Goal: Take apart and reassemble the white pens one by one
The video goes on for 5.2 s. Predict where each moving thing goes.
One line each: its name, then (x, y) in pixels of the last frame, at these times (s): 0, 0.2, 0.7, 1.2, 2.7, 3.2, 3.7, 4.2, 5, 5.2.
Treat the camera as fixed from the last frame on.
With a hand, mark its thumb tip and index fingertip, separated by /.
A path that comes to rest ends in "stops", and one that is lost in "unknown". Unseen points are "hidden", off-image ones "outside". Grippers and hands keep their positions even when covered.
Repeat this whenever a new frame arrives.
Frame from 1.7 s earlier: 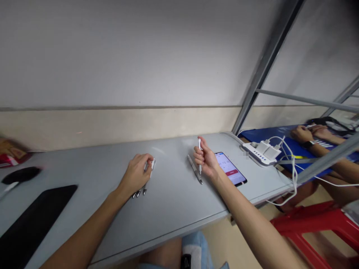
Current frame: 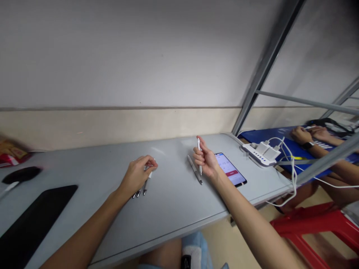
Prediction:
left hand: (155, 166)/(155, 167) (155, 166)/(154, 167) (150, 165)/(152, 167) (152, 166)/(154, 165) (157, 168)/(153, 164) (156, 166)/(148, 164) (157, 166)/(151, 163) (156, 169)/(147, 167) (151, 163)/(149, 160) (153, 166)/(151, 165)

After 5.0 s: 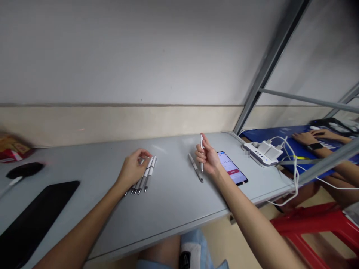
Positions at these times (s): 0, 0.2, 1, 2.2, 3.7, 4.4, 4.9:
white pen with grey grip: (202, 153) (202, 153) (197, 163) (197, 164) hidden hidden hidden
white pen with grey grip: (151, 173) (151, 173) (155, 175) (157, 175) (168, 163) stops
left hand: (152, 160)/(150, 158) (153, 163)/(152, 162) (160, 168)/(152, 171) (161, 172)/(154, 178) (163, 165)/(162, 170) stops
right hand: (202, 141)/(201, 134) (201, 141)/(200, 136) (197, 155)/(196, 155) (195, 156)/(195, 156) (181, 157)/(184, 171) (180, 161)/(178, 160) (180, 161)/(179, 161)

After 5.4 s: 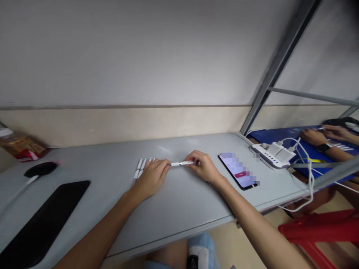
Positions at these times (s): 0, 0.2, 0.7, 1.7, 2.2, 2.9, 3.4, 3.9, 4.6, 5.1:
white pen with grey grip: (178, 164) (179, 160) (178, 160) (175, 160) (175, 159) (175, 163) (176, 165) (199, 156) (207, 156) (204, 157)
left hand: (170, 167)/(170, 170) (168, 165)/(173, 164) (165, 164)/(169, 163) (167, 163)/(169, 163) (163, 159)/(164, 162) (168, 165)/(167, 170) (159, 167)/(163, 173) (170, 167)/(173, 167) (156, 165)/(160, 163) (155, 163)/(154, 160)
right hand: (189, 165)/(186, 164) (192, 161)/(187, 160) (195, 158)/(189, 156) (190, 158)/(187, 163) (191, 157)/(187, 160) (191, 157)/(186, 159) (185, 166)/(184, 170) (201, 147)/(197, 148) (207, 144)/(206, 137) (203, 145)/(200, 141)

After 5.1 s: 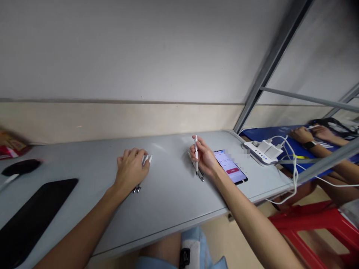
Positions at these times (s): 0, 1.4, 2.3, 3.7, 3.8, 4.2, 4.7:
white pen with grey grip: (196, 155) (197, 163) hidden hidden hidden hidden hidden
white pen with grey grip: (144, 174) (144, 174) (160, 165) (166, 162) (168, 159) stops
left hand: (147, 160)/(147, 158) (152, 164)/(146, 164) (163, 164)/(162, 169) (156, 164)/(158, 171) (156, 164)/(159, 169) (161, 163)/(162, 167) (163, 164)/(163, 166)
right hand: (196, 143)/(193, 139) (193, 152)/(191, 148) (184, 157)/(180, 150) (178, 160)/(180, 168) (179, 160)/(177, 160) stops

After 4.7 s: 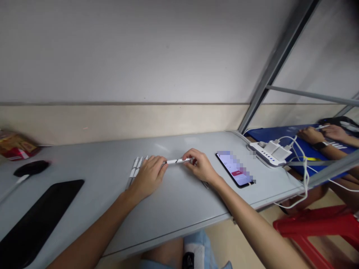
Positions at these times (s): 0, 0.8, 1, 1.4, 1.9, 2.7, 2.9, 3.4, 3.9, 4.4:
left hand: (167, 165)/(167, 167) (166, 164)/(170, 162) (163, 163)/(170, 159) (163, 164)/(168, 161) (163, 164)/(168, 162) (166, 164)/(166, 166) (166, 165)/(167, 166) (165, 165)/(168, 166) (165, 165)/(168, 167) (163, 165)/(164, 171)
right hand: (184, 163)/(182, 161) (190, 159)/(186, 158) (194, 157)/(189, 156) (189, 158)/(183, 156) (189, 158)/(183, 156) (183, 163)/(182, 158) (185, 159)/(187, 166) (186, 158)/(186, 165) (182, 165)/(183, 164) (182, 163)/(181, 165)

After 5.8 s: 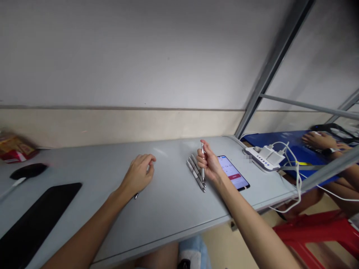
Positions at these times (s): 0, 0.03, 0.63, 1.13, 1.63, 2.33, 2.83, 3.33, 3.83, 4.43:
white pen with grey grip: (203, 161) (203, 161) (202, 161) (192, 169) (195, 172) (198, 170) (200, 171) (200, 171) hidden hidden
white pen with grey grip: hidden hidden (142, 179) (142, 179) (142, 179) (142, 179) (143, 179) (145, 180) (159, 172) (169, 166)
left hand: (151, 166)/(156, 164) (151, 166)/(156, 164) (146, 164)/(150, 161) (148, 165)/(149, 162) (149, 166)/(149, 164) (150, 167)/(149, 167) (151, 169)/(152, 167) (153, 170)/(154, 166) (162, 170)/(160, 174) (166, 169)/(166, 169)
right hand: (204, 144)/(203, 144) (204, 144)/(203, 144) (202, 146)/(201, 143) (183, 163)/(180, 158) (182, 172)/(183, 164) (187, 164)/(189, 159) (192, 157)/(192, 155) (196, 157)/(193, 154) (182, 166)/(179, 158) (183, 160)/(185, 173)

